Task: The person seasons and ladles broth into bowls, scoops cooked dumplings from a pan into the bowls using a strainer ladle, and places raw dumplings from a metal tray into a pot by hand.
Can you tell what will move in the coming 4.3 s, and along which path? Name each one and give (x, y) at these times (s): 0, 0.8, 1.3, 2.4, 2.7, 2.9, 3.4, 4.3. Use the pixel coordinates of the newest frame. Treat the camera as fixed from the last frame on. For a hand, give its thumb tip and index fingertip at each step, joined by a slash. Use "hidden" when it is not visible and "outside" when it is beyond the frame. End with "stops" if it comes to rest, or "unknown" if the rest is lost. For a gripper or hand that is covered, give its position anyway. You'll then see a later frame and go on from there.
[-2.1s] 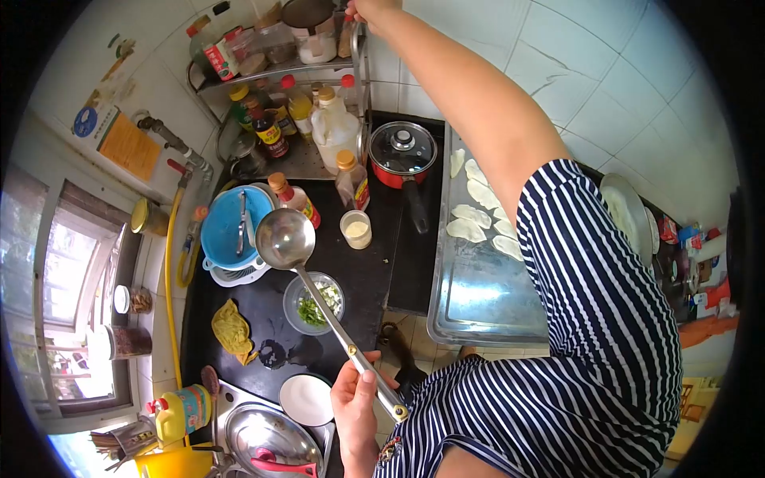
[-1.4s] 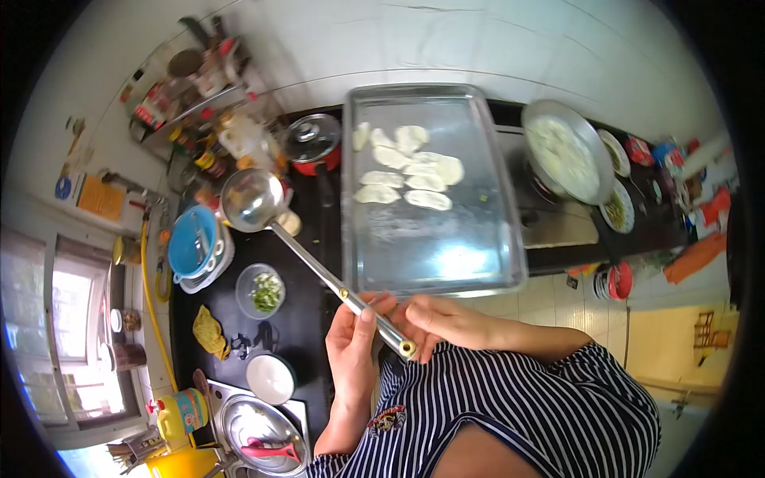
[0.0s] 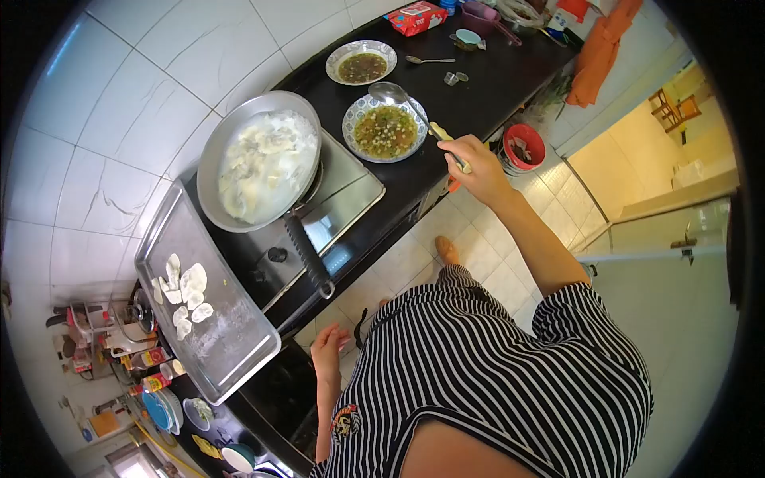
steel ladle with cream handle: (421, 119) (439, 117) (425, 104) (429, 80) (424, 76) stops
left hand: (335, 331)/(338, 324) (400, 337)/(400, 335) (396, 325)/(396, 322) (443, 287)/(438, 285) (471, 290)/(467, 292) (479, 292)/(475, 291) (479, 342)/(485, 339) outside
right hand: (450, 159)/(445, 145) (480, 99)/(474, 101) (473, 125)/(465, 113) (486, 106)/(483, 98) (485, 100)/(480, 93) (482, 95)/(475, 90) (486, 191)/(480, 203) (468, 360)/(464, 367)

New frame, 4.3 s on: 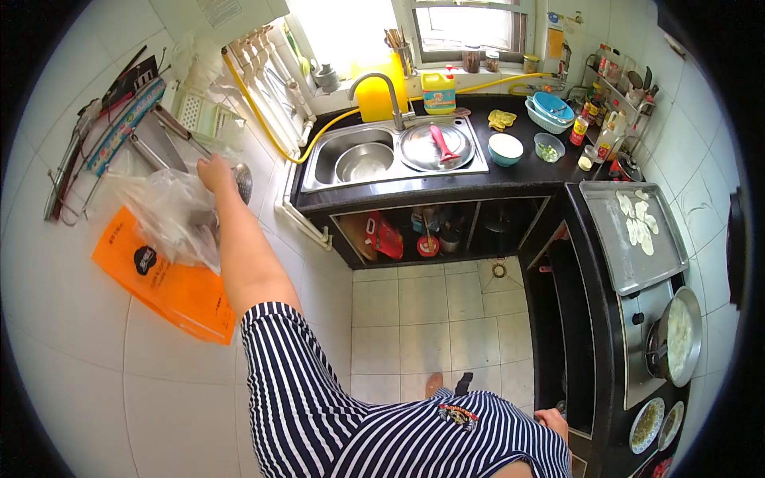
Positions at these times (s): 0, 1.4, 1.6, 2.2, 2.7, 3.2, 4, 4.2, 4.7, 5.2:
perforated steel strainer ladle: (225, 173) (665, 426) (677, 408) (699, 356) (700, 358) (697, 370) (693, 375) (697, 366) (705, 366) (692, 378)
left hand: (210, 152)/(203, 158) (643, 431)/(653, 434) (661, 428)/(667, 427) (662, 337)/(652, 340) (663, 344)/(657, 347) stops
right hand: (543, 420)/(538, 414) (651, 467)/(648, 456) unknown

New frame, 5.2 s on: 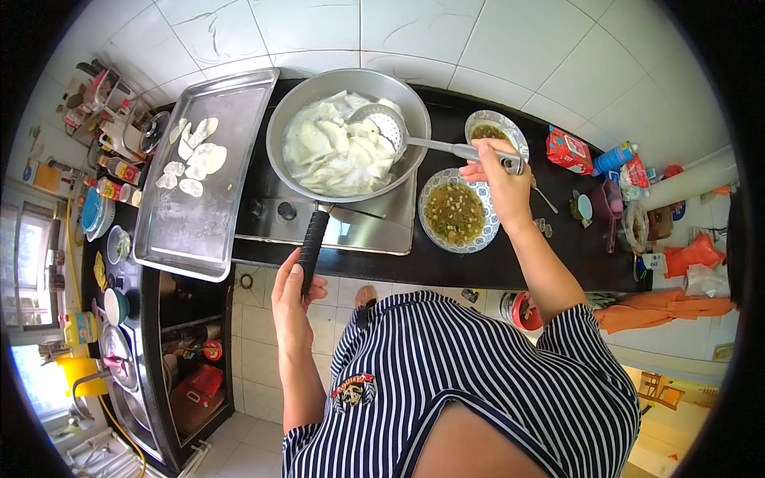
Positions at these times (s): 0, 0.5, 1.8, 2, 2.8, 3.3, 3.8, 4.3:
perforated steel strainer ladle: (424, 142) (428, 118) (385, 160) (381, 162) (402, 159) (408, 140) (409, 132) (429, 138)
scoop of boiled dumplings: hidden hidden (324, 150) (320, 150) (334, 143) (344, 118) (336, 107) (343, 115)
right hand: (485, 145)/(475, 144) (463, 178)/(462, 162) (438, 152)/(431, 154) (439, 152)/(431, 155) (474, 156)/(465, 158) (483, 140)/(475, 142) (493, 143)/(485, 142) (515, 150)/(504, 149)

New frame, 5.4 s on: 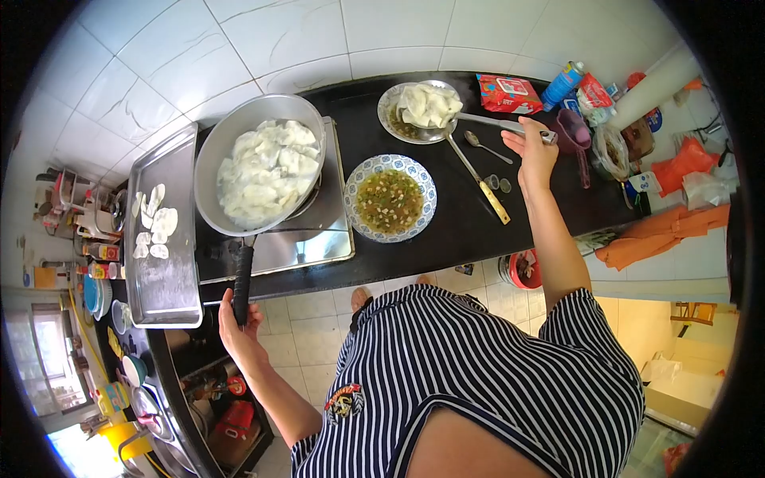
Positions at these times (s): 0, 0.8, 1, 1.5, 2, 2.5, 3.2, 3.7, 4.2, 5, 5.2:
perforated steel strainer ladle: (472, 118) (460, 112) (437, 97) (278, 125) (307, 147) (280, 183) (253, 176) (268, 174) (267, 110) (389, 151) (428, 175)
grey pan with black handle: (261, 165) (258, 166) (255, 167) (243, 172) (236, 177) (234, 180) (231, 180) (233, 179) (242, 177) (251, 171) (256, 169)
scoop of boiled dumplings: (427, 105) (410, 114) stops
scoop of boiled dumplings: hidden hidden hidden hidden hidden (257, 186) (243, 165) (251, 154) (225, 95) (325, 136) (367, 160)
right hand: (528, 118)/(523, 118) (493, 163)/(489, 149) (484, 161)/(482, 148) (327, 160)/(310, 153) (347, 115)/(347, 118) (319, 144)/(318, 149) (291, 151)/(295, 153) (327, 146)/(327, 148) (372, 79)/(363, 79) (494, 144)/(478, 143) (526, 172)/(512, 169)

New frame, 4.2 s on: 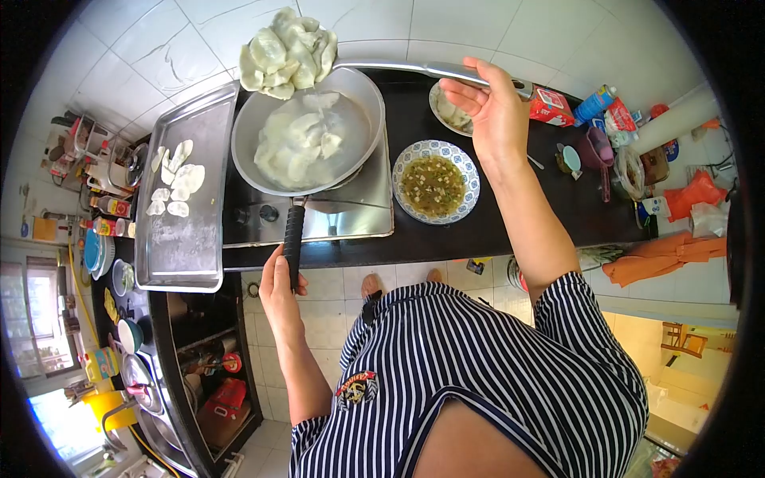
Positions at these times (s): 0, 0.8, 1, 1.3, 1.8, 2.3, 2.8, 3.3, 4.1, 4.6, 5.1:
perforated steel strainer ladle: (373, 65) (464, 133) (492, 161) (510, 185) (512, 183) (522, 177) (513, 180) (428, 99) (342, 131) (352, 126) (327, 132)
grey pan with black handle: (308, 131) (320, 127) (324, 126) (326, 125) (325, 125) (322, 126) (319, 127) (308, 130) (297, 132) stops
scoop of boiled dumplings: (287, 54) (380, 113) (418, 142) (441, 171) (442, 176) (426, 188) stops
right hand: (486, 64)/(470, 62) (555, 144)/(541, 140) (576, 173)/(563, 169) (578, 190)/(567, 189) (575, 185)/(565, 185) (579, 191)/(570, 188) (559, 230)/(555, 220) (505, 160)/(498, 146) (404, 171)/(396, 158) (409, 130)/(403, 129) (373, 135)/(368, 134)

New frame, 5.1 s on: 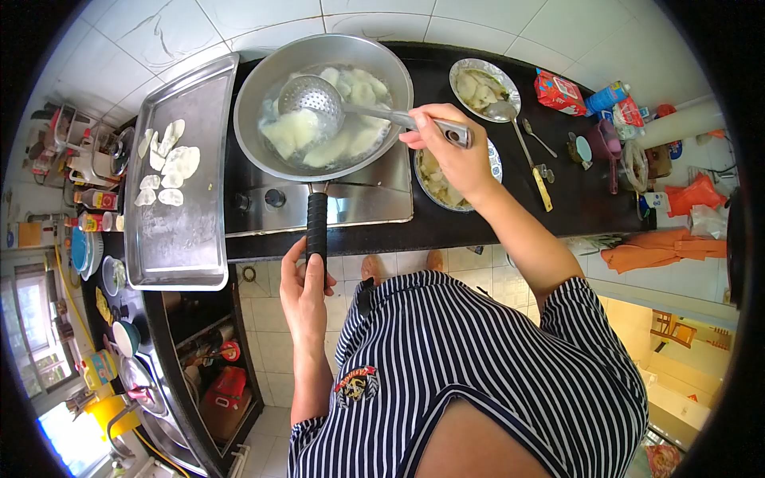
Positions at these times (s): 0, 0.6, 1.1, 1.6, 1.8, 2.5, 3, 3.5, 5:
perforated steel strainer ladle: (365, 111) (351, 126) (364, 153) (397, 139) (446, 119) (542, 171) (548, 116) (405, 70) (404, 61)
grey pan with black handle: (323, 108) (324, 107) (332, 106) (338, 106) (340, 106) (350, 102) (346, 102) (332, 105) (333, 108)
small scoop of boiled dumplings: (290, 130) (271, 130) (283, 141) (292, 140) (328, 104) (483, 149) (470, 167) stops
right hand: (422, 119)/(412, 116) (419, 123)/(406, 124) (424, 198)/(415, 185) (484, 135)/(472, 138) (551, 141)/(534, 139) (600, 209)/(590, 203) (592, 211)/(597, 201) (428, 120)/(428, 107) (512, 69)/(496, 69)

